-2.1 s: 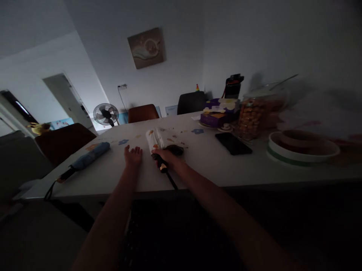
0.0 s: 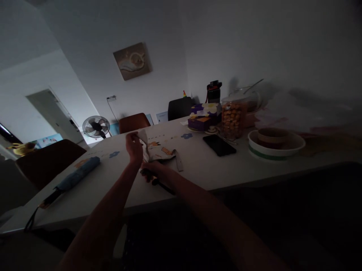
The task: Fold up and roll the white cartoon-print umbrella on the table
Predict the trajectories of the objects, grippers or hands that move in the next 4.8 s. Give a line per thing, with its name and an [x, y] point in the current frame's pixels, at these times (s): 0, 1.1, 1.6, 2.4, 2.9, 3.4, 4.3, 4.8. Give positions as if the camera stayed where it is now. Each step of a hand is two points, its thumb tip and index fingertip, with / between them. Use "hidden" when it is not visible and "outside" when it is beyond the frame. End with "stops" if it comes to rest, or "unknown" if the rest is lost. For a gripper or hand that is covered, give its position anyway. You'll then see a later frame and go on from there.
white cartoon-print umbrella: [152, 153] [137, 159] [137, 158] [140, 156] [137, 156] [139, 154] [141, 157] [140, 158]
left hand: [136, 138]/[138, 134] [113, 181]/[118, 175] [125, 154]/[124, 149] [136, 150]/[141, 149] [130, 151]/[137, 149] [131, 150]/[139, 149] [170, 154]/[173, 150] [171, 154]/[173, 154]
right hand: [141, 165]/[142, 171] [141, 168]/[144, 171] [139, 170]/[142, 173] [138, 173]/[141, 175] [136, 172]/[137, 173] [136, 172]/[140, 172] unknown

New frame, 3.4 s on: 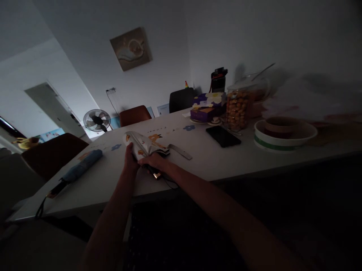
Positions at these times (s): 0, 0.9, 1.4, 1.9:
left hand: [133, 143]/[141, 141] [172, 146]/[175, 142] [174, 146]/[175, 146] [163, 134]/[164, 133]

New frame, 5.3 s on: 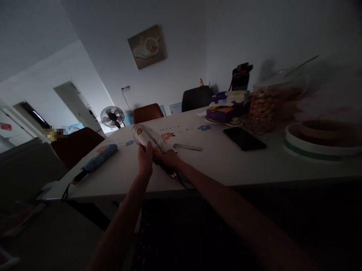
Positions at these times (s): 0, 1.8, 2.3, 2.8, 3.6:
white cartoon-print umbrella: [152, 141] [156, 152] [154, 149] [154, 150] [150, 149]

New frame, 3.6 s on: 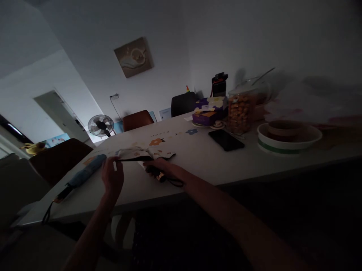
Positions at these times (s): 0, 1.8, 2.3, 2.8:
left hand: [119, 161]/[121, 157] [127, 157]/[125, 155] unknown

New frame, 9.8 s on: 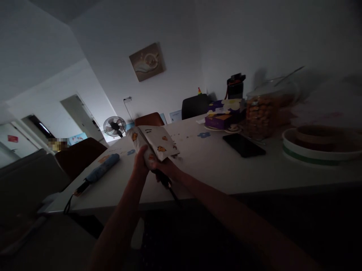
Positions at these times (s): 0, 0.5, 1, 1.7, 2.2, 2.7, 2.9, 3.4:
white cartoon-print umbrella: [149, 145] [149, 149] [151, 150] [156, 148] [159, 145] [157, 145] [156, 148] [154, 151]
left hand: [148, 146]/[151, 142] [148, 147]/[152, 145] [143, 146]/[151, 145] [155, 154]/[159, 154] [155, 154]/[161, 154] unknown
right hand: [151, 164]/[152, 163] [151, 157]/[148, 160] [151, 169]/[153, 176] [155, 161]/[157, 168] [163, 153]/[161, 158] [162, 153]/[162, 158] [158, 158]/[160, 165] [155, 162]/[159, 170]

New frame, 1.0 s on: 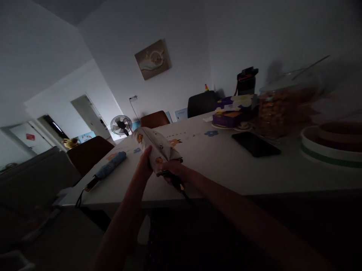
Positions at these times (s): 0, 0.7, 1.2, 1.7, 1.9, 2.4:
white cartoon-print umbrella: [157, 149] [162, 147] [165, 144] [163, 144] [162, 146] [160, 150]
left hand: [149, 145]/[157, 143] [161, 153]/[165, 153] [161, 153]/[167, 153] unknown
right hand: [157, 168]/[159, 174] [161, 160]/[163, 167] [169, 151]/[168, 157] [168, 152]/[168, 157] [164, 157]/[166, 163] [161, 161]/[165, 168]

